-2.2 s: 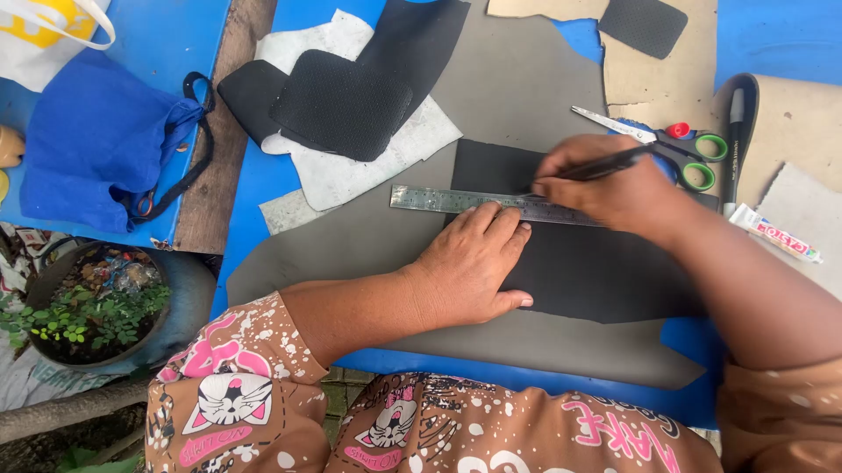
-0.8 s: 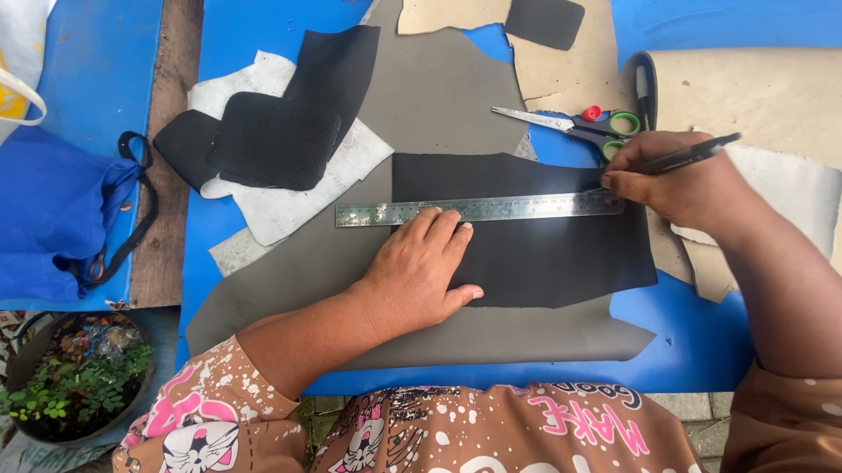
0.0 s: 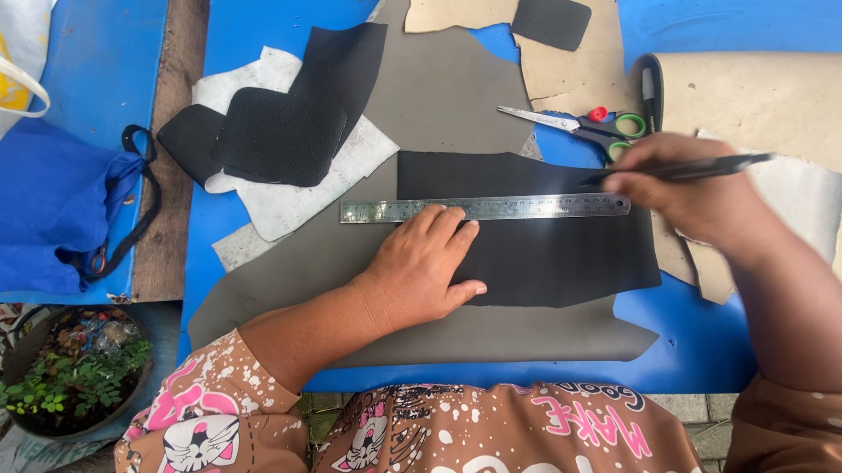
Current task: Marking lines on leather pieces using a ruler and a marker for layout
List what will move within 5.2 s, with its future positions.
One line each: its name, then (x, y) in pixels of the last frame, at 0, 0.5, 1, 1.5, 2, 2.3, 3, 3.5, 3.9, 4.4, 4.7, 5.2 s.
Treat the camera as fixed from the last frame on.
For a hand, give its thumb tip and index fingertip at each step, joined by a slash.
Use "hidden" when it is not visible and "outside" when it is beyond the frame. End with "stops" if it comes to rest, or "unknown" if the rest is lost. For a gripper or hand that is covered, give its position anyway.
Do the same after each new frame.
black pen: (678, 169) (455, 225) (602, 217) (614, 219) (652, 212) (680, 205) (711, 185) (450, 167) (489, 169) (477, 170) (563, 159) (636, 153)
left hand: (481, 291)/(472, 225) (397, 195)/(411, 192) (403, 206)/(420, 212) (461, 250)/(458, 231) (460, 251)/(461, 227) (459, 248)/(460, 226) (467, 265)/(468, 221) (487, 287)/(477, 225) (485, 288)/(475, 227) (484, 288)/(474, 229) (491, 291)/(478, 218) (486, 279)/(476, 216)
right hand: (610, 186)/(618, 173) (429, 233)/(419, 223) (558, 229)/(546, 218) (577, 230)/(564, 221) (616, 223)/(601, 218) (635, 222)/(618, 215) (660, 203)/(645, 191) (423, 184)/(417, 174) (458, 187)/(452, 177) (445, 190)/(440, 181) (530, 174)/(523, 177) (602, 171)/(587, 170)

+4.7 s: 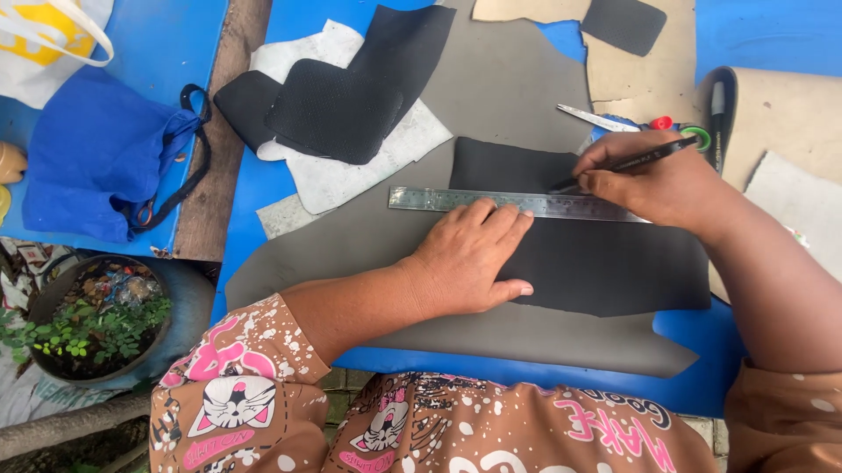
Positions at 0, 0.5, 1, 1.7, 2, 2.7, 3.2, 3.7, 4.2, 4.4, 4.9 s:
black pen: (624, 164) (701, 166) (748, 173) (794, 179) (581, 217) (612, 217) (689, 229) (747, 220) (793, 207) (700, 185) (544, 159)
left hand: (529, 291)/(526, 215) (524, 278)/(523, 214) (523, 276)/(524, 214) (498, 233)/(509, 193) (453, 200)/(463, 189) (451, 198)/(462, 192) (504, 249)/(514, 203) (500, 256)/(509, 212) (501, 258)/(513, 216) (519, 289)/(529, 232) (521, 288)/(526, 233)
right hand: (586, 177)/(577, 179) (661, 181)/(645, 179) (703, 185)/(684, 183) (730, 190)/(724, 183) (542, 224)/(538, 212) (572, 217)/(565, 213) (641, 232)/(631, 224) (697, 231)/(680, 225) (747, 216)/(728, 213) (642, 199)/(635, 186) (508, 175)/(506, 168)

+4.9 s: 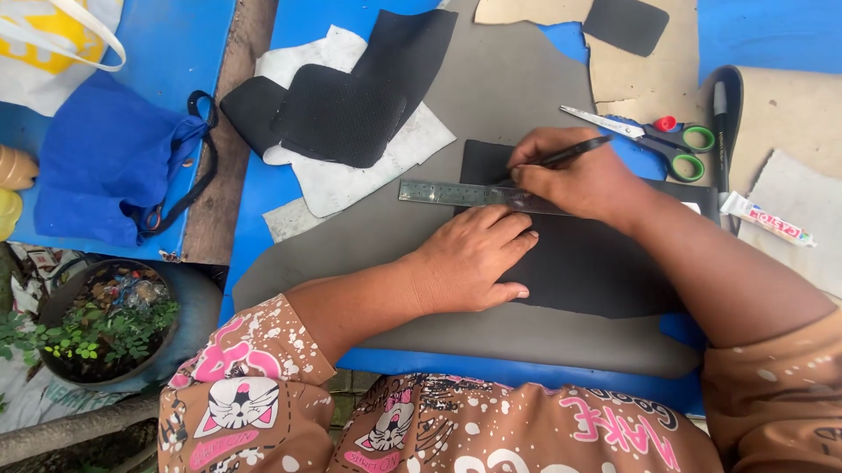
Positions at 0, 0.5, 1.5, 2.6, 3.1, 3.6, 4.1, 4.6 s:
black pen: (550, 162) (578, 169) (669, 178) (629, 221) (650, 227) (736, 229) (792, 213) (520, 155)
left hand: (527, 291)/(532, 236) (525, 289)/(529, 236) (519, 283)/(528, 242) (486, 208)/(495, 184) (480, 193)/(490, 192) (476, 193)/(490, 192) (486, 218)/(499, 189) (527, 292)/(527, 226)
right hand: (514, 178)/(512, 171) (544, 188)/(538, 177) (627, 190)/(619, 191) (584, 231)/(576, 218) (612, 231)/(605, 222) (693, 241)/(675, 232) (742, 222)/(727, 212) (492, 174)/(490, 162)

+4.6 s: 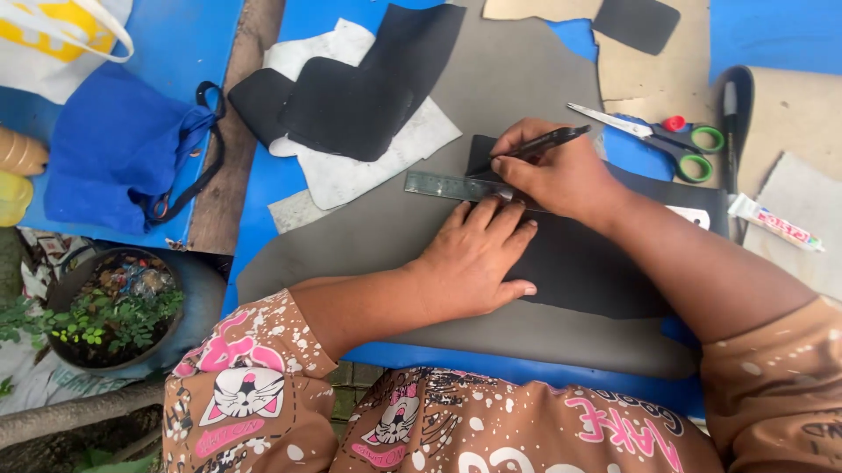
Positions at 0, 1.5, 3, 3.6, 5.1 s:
black pen: (528, 150) (617, 156) (762, 195) (663, 230) (770, 207)
left hand: (531, 287)/(532, 221) (532, 289)/(531, 221) (519, 250)/(526, 203) (476, 184)/(488, 189) (481, 190)/(504, 191)
right hand: (499, 168)/(496, 156) (584, 173)/(579, 174) (734, 207)/(711, 194) (630, 235)/(628, 228) (725, 209)/(715, 206)

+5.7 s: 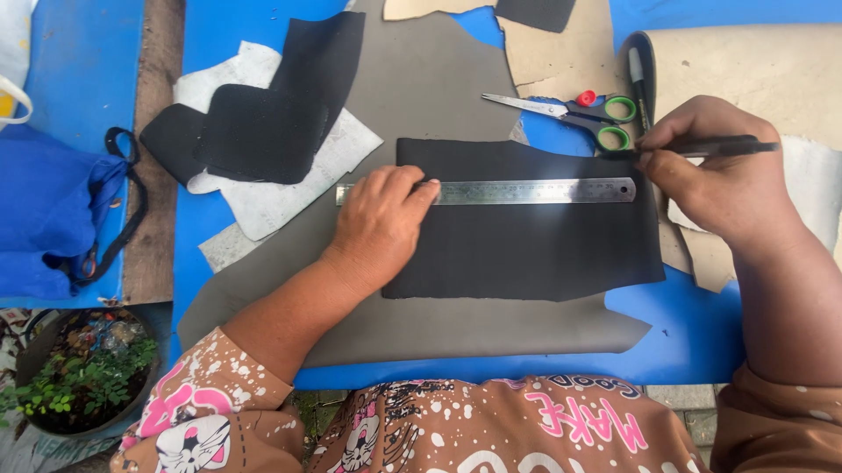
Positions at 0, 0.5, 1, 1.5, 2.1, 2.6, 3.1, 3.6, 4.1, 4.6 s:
black pen: (689, 150) (453, 142) (477, 131) (503, 136) (544, 137) (614, 135) (713, 130) (493, 214) (460, 221) (550, 216)
left hand: (426, 191)/(433, 186) (471, 265)/(464, 216) (471, 262)/(462, 213) (471, 263)/(463, 215) (469, 262)/(463, 216) (470, 266)/(460, 218) (469, 266)/(459, 218) (389, 198)/(397, 182) (392, 204)/(402, 190) (427, 216)/(428, 185)
right hand: (649, 153)/(651, 147) (433, 169)/(437, 150) (451, 153)/(456, 139) (479, 155)/(482, 145) (518, 156)/(523, 146) (585, 155)/(582, 148) (685, 155)/(679, 148) (475, 223)/(467, 211) (442, 225)/(433, 221) (530, 225)/(519, 217)

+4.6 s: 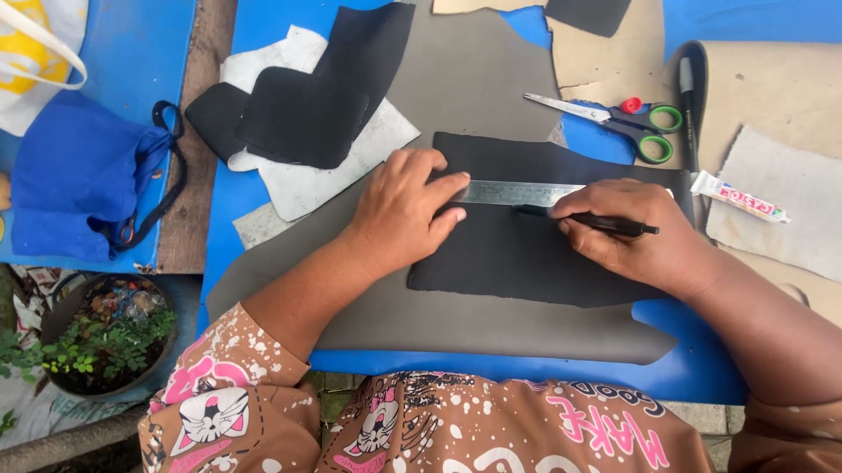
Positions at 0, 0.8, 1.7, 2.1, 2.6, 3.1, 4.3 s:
black pen: (587, 219) (690, 212) (747, 173) (744, 191) (548, 156) (491, 154) (583, 155)
left hand: (459, 210)/(463, 180) (446, 199)/(462, 190) (446, 195)/(462, 188) (446, 195)/(464, 189) (501, 285)/(507, 217) stops
right hand: (565, 227)/(555, 219) (673, 230)/(651, 217) (726, 189)/(708, 177) (715, 210)/(698, 203) (523, 169)/(522, 158) (474, 162)/(469, 153) (560, 166)/(551, 168)

